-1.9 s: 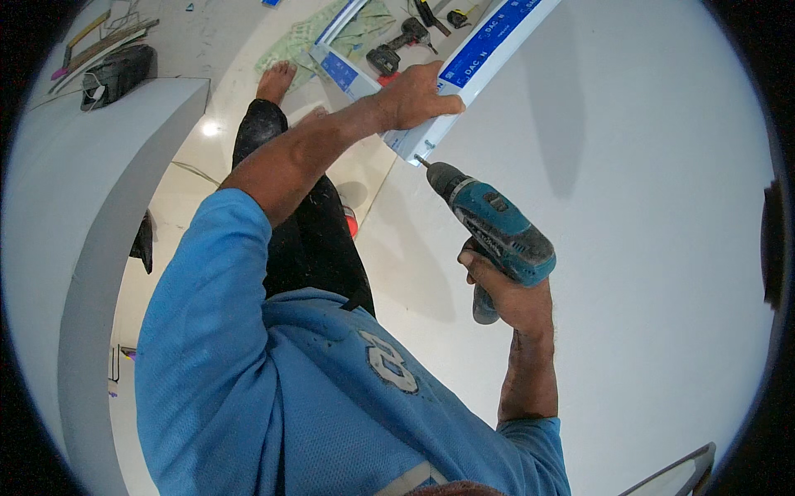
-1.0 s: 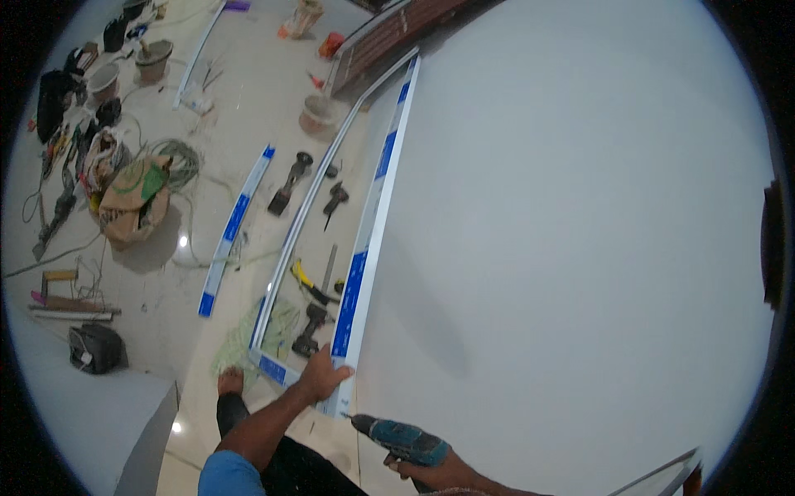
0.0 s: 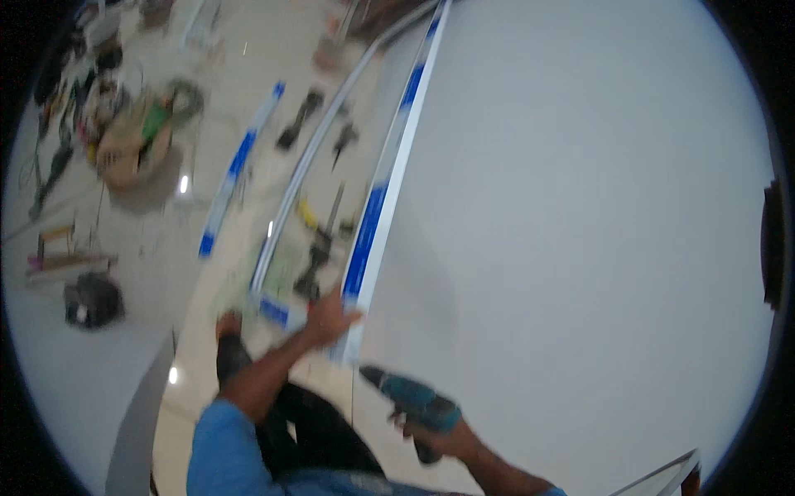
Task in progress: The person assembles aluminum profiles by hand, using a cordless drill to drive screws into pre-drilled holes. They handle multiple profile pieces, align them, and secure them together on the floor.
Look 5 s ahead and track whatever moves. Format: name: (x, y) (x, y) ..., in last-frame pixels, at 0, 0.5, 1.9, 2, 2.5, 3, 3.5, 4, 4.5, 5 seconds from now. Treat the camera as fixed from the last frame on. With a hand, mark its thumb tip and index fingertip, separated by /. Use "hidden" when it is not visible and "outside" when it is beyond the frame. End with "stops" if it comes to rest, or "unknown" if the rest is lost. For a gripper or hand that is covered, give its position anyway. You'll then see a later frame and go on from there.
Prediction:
teal cordless drill: (416, 402) (410, 372) (343, 361) (330, 354) (324, 355) hidden hidden hidden hidden (320, 356)
long straight aluminum profile with blue film: (386, 176) (365, 239) (312, 248) (278, 245) (348, 181) (361, 174) (348, 153) (290, 179) (267, 217) (238, 256)
partly assembled aluminum frame: (306, 164) (306, 164) (306, 164) (306, 164) (306, 164) (306, 164) (340, 187) (327, 202) (313, 211) (297, 218)
left hand: (356, 314)/(346, 286) (366, 289)/(353, 283) (341, 276)/(334, 281) (343, 276)/(335, 280) (354, 266)/(342, 271) (352, 265)/(347, 267) (331, 254)/(324, 259) (274, 288)/(278, 287) (247, 318)/(252, 315) (227, 358)/(230, 350)
right hand: (397, 424)/(394, 404) (404, 411)/(402, 391) (330, 378)/(348, 356) (320, 369)/(336, 352) (314, 345)/(328, 341) (277, 327)/(314, 285) (283, 308)/(304, 287) (290, 314)/(312, 289) (295, 316)/(309, 298) (303, 316)/(312, 298)

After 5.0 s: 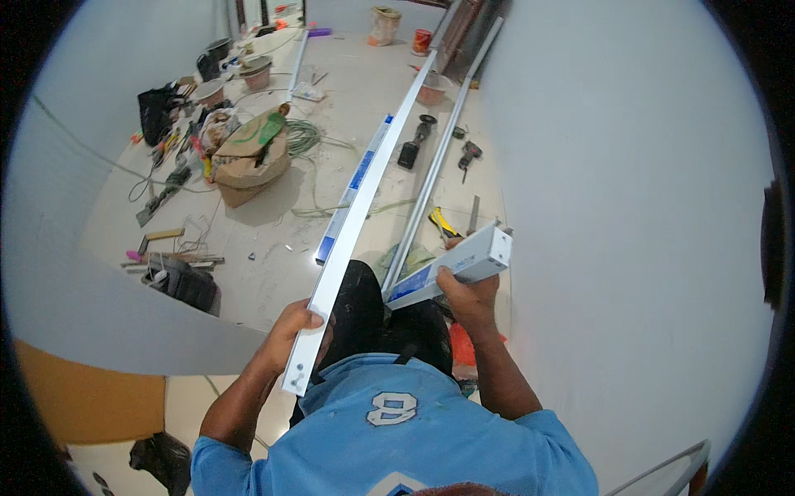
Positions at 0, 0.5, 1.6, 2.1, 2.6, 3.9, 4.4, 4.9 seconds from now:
long straight aluminum profile with blue film: (360, 208) (323, 186) (301, 173) (306, 178) stops
partly assembled aluminum frame: (431, 180) (432, 170) (422, 180) (442, 163) (458, 176) (499, 167) (484, 151) (378, 117)
left hand: (318, 317)/(331, 321) (308, 269)/(309, 272) (305, 289)/(282, 282) (339, 245)/(327, 240) (454, 241)/(447, 252) (483, 258)/(476, 260) (474, 240)/(462, 235) (386, 191)/(376, 188)
right hand: (443, 272)/(456, 247) (444, 278)/(460, 249) (444, 264)/(463, 232) (528, 166)/(544, 146) (643, 140)/(655, 123) unknown

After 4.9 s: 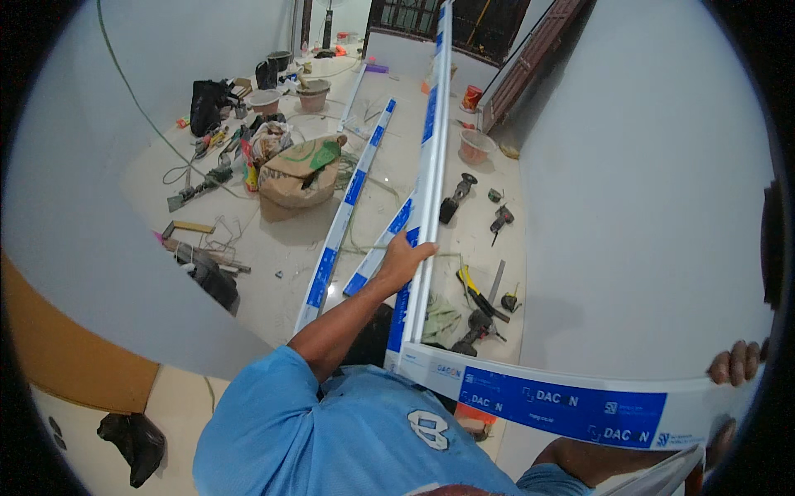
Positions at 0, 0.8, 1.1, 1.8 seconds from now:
partly assembled aluminum frame: (431, 174) (373, 138) (366, 138) (367, 186)
left hand: (433, 246)/(420, 240) (367, 210)/(353, 215) (357, 214)/(347, 218) (346, 221)/(334, 222)

